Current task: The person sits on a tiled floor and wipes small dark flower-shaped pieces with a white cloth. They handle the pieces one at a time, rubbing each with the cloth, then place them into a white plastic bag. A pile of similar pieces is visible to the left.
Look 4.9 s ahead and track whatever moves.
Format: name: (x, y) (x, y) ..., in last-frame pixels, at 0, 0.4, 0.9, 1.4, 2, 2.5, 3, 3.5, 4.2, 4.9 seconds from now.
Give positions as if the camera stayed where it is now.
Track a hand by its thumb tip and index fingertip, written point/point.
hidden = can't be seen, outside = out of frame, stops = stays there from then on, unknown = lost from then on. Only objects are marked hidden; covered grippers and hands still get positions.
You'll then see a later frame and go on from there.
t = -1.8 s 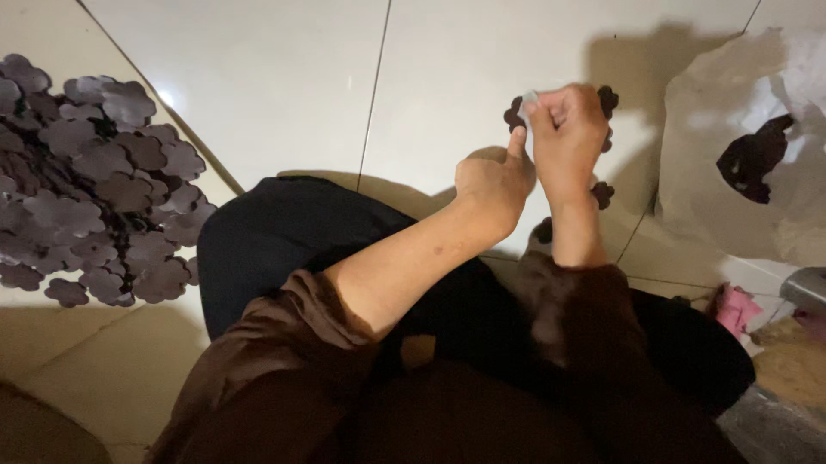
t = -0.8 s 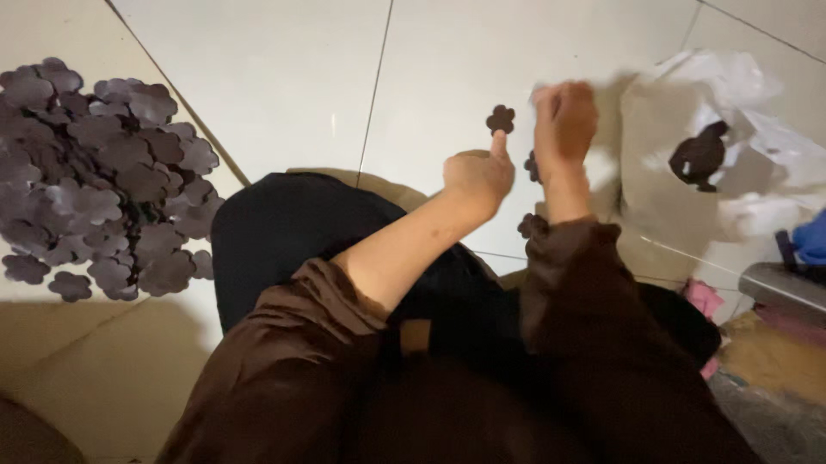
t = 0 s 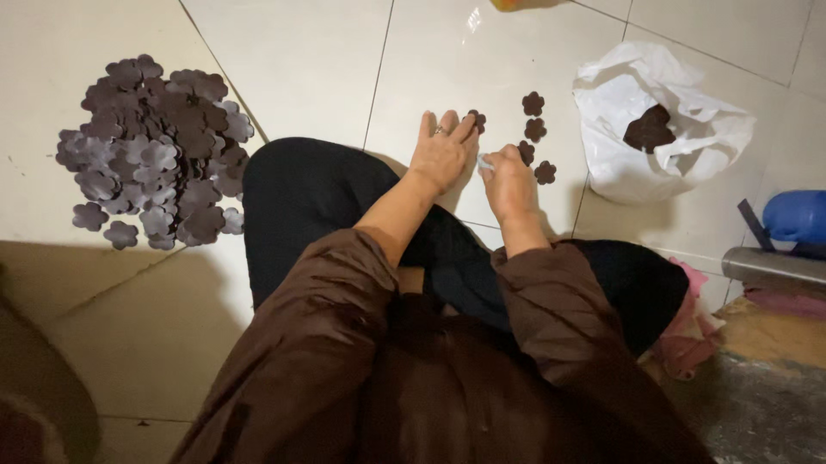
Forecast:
small white cloth: (485, 162) (492, 165) (469, 164) (468, 164) (465, 156) (470, 157) (462, 151) (462, 151) (468, 156) (468, 162)
dark brown flower-shaped piece: (475, 122) (462, 151) (460, 160) stops
left hand: (463, 155)/(474, 131) (447, 191)/(458, 159) (448, 199)/(458, 167) stops
right hand: (483, 169)/(485, 160) (492, 164)/(495, 166) (469, 166)/(475, 171) (471, 172)/(472, 168) (470, 157)/(475, 157) (473, 158)/(478, 158) (467, 152)/(468, 149) (468, 151)/(470, 151) (474, 162)/(479, 159) (472, 167)/(476, 167)

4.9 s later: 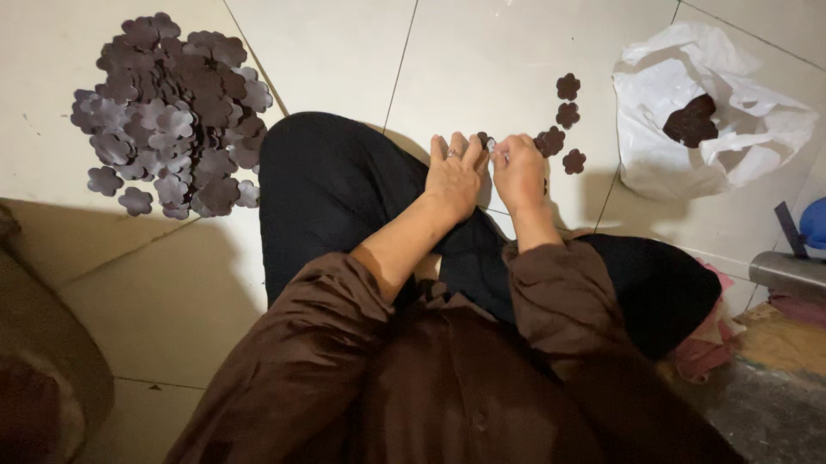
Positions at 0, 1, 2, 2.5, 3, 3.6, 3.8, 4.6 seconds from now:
small white cloth: (492, 146) (514, 139) (493, 140) (491, 141) (493, 154) (494, 146) (491, 151) (524, 135)
left hand: (471, 186)/(482, 147) (475, 140)/(470, 135) (476, 139)/(471, 135) (479, 142)/(470, 133) (478, 139)/(468, 130) (477, 142)/(467, 132) (477, 142)/(468, 131) (485, 138)/(489, 129)
right hand: (495, 151)/(499, 151) (514, 145)/(521, 143) (495, 145)/(499, 144) (492, 146)/(497, 148) (490, 153)/(492, 152) (492, 146)/(496, 145) (491, 150)/(494, 152) (523, 143)/(529, 143)

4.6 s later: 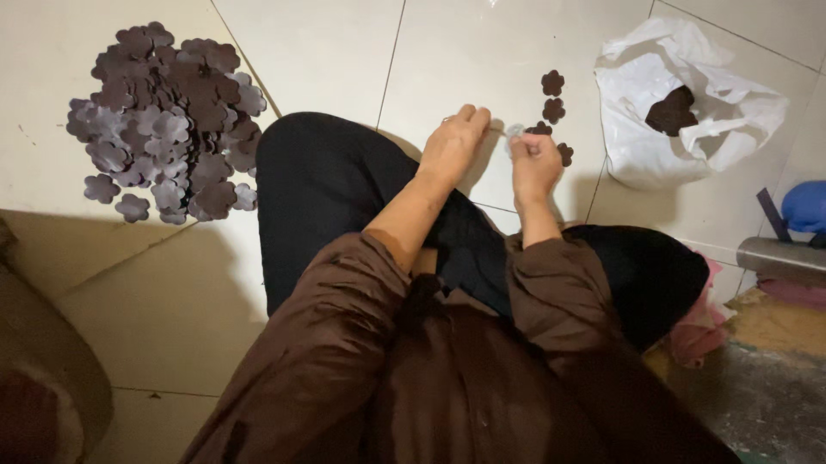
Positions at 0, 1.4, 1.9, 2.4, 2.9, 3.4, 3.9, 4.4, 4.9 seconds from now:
small white cloth: (514, 133) (473, 149) (472, 146) (473, 138) (473, 135) (483, 141) (480, 147) (468, 134) (483, 149)
left hand: (476, 136)/(480, 128) (470, 177)/(469, 175) (470, 180)/(470, 173) (470, 181)/(471, 169) (468, 185)/(469, 172) (466, 184)/(474, 156) (467, 181)/(471, 160) (471, 188)/(469, 186) (468, 184)/(474, 155)
right hand: (513, 141)/(519, 140) (477, 154)/(480, 151) (479, 148)/(482, 149) (478, 141)/(482, 140) (478, 138)/(483, 138) (487, 143)/(493, 144) (483, 155)/(484, 152) (473, 137)/(478, 135) (489, 148)/(496, 150)

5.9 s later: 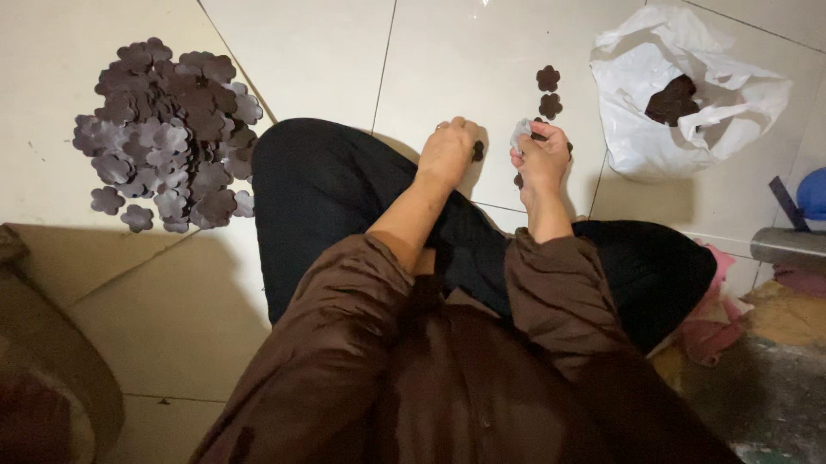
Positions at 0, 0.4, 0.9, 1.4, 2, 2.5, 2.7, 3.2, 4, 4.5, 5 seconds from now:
small white cloth: (521, 133) (487, 139) (480, 156) (498, 141) (481, 142) (486, 145) (486, 154) (489, 169) (500, 137) (485, 147) (477, 157)
left hand: (466, 145)/(469, 134) (464, 142)/(457, 139) stops
right hand: (522, 138)/(531, 129) (487, 143)/(491, 149) (479, 159)/(480, 155) (501, 140)/(499, 135) (481, 136)/(480, 132) (474, 142)/(478, 138) (478, 151)/(483, 150) (479, 170)/(480, 166) (493, 136)/(493, 132) (479, 144)/(484, 144) (482, 154)/(483, 156)

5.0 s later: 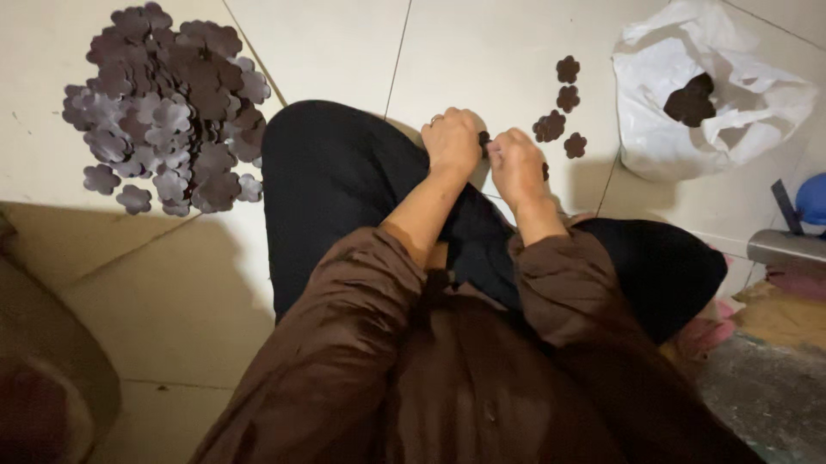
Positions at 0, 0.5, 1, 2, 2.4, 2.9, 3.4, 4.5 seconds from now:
small white cloth: (489, 150) (533, 138) (535, 144) (540, 158) (540, 159) (541, 163) (538, 162) (513, 60)
dark brown flower-shaped piece: (484, 143) (494, 90) (528, 120) (672, 348) (709, 383) (742, 416) (665, 266) (502, 80)
left hand: (474, 137)/(466, 125) (483, 88)/(478, 91) (498, 112)/(517, 65) (683, 369)/(721, 296) (692, 401)/(750, 334) (690, 421)/(769, 336) (633, 275)/(667, 185) (498, 82)/(505, 32)
right hand: (494, 147)/(496, 149) (533, 135)/(538, 130) (541, 126)/(544, 122) (550, 144)/(549, 132) (549, 140)/(549, 131) (548, 143)/(550, 132) (531, 157)/(532, 137) (514, 66)/(518, 60)

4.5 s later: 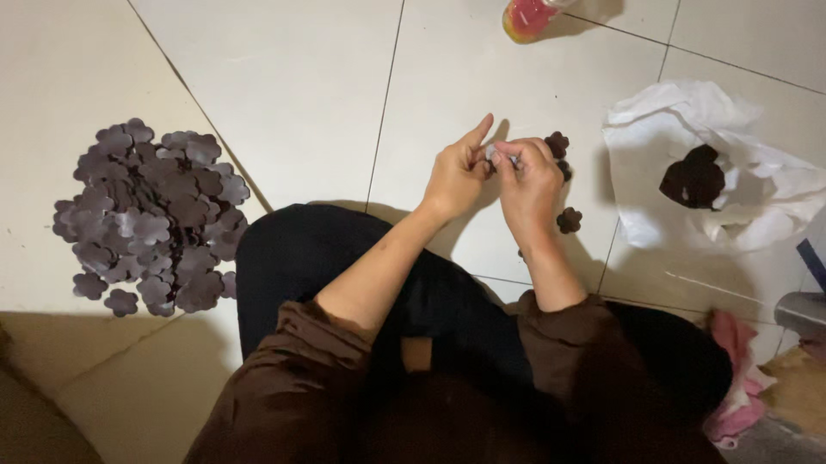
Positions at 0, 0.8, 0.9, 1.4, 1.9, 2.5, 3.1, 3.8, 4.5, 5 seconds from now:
small white cloth: (493, 152) (488, 154) (485, 155) (486, 154) (540, 138) (525, 118) (572, 114) (510, 148) (496, 153) (499, 141)
dark brown flower-shaped piece: (487, 162) (483, 168) (481, 169) (480, 165) (326, 111) hidden hidden hidden hidden hidden
dark brown flower-shaped piece: (556, 144) (556, 144) (556, 144) (556, 144) hidden hidden hidden (472, 157) (496, 146) (496, 149)
left hand: (483, 164)/(487, 117) (474, 170)/(480, 106) (472, 173)/(479, 110) (475, 171)/(484, 111) (312, 112)/(316, 91) (162, 163)/(159, 149) (550, 154)/(557, 138) (465, 161)/(465, 149) (488, 159)/(479, 174) (484, 179)/(485, 178)
right hand: (495, 157)/(498, 152) (493, 155)/(495, 153) (492, 157)/(494, 158) (489, 157)/(492, 159) (540, 141)/(546, 138) (512, 112)/(518, 115) (570, 112)/(577, 110) (510, 145)/(514, 138) (497, 149)/(502, 150) (500, 139)/(506, 140)

